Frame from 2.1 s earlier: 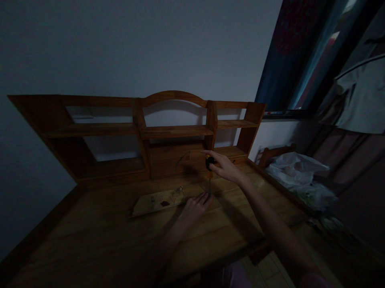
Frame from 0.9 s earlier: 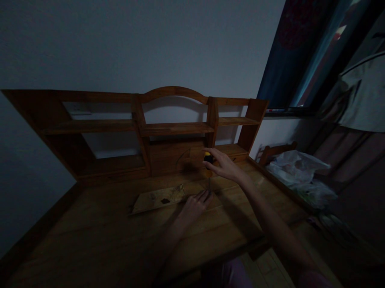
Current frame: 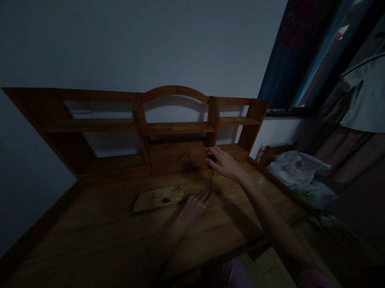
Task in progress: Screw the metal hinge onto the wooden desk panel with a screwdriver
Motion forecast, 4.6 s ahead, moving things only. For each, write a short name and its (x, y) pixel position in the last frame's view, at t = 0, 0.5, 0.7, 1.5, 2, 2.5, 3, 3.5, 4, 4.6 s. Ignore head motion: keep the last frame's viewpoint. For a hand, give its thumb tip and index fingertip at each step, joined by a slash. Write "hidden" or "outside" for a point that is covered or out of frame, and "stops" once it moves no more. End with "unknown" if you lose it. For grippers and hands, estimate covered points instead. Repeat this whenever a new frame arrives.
right hand: (207, 160)/(204, 151) (209, 160)/(205, 149) (208, 159)/(206, 149) (208, 158)/(208, 151) (207, 158)/(212, 153) (208, 160)/(207, 152) (208, 160)/(207, 154) (208, 161)/(207, 151) stops

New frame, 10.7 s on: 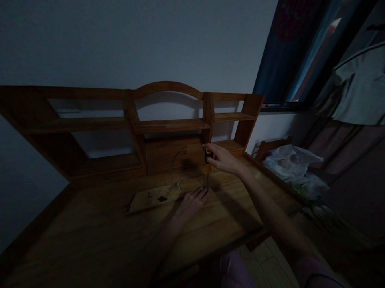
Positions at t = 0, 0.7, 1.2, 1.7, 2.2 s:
right hand: (207, 159)/(202, 148) (206, 160)/(200, 148) (207, 159)/(201, 147) (205, 161)/(200, 146) (212, 160)/(210, 145)

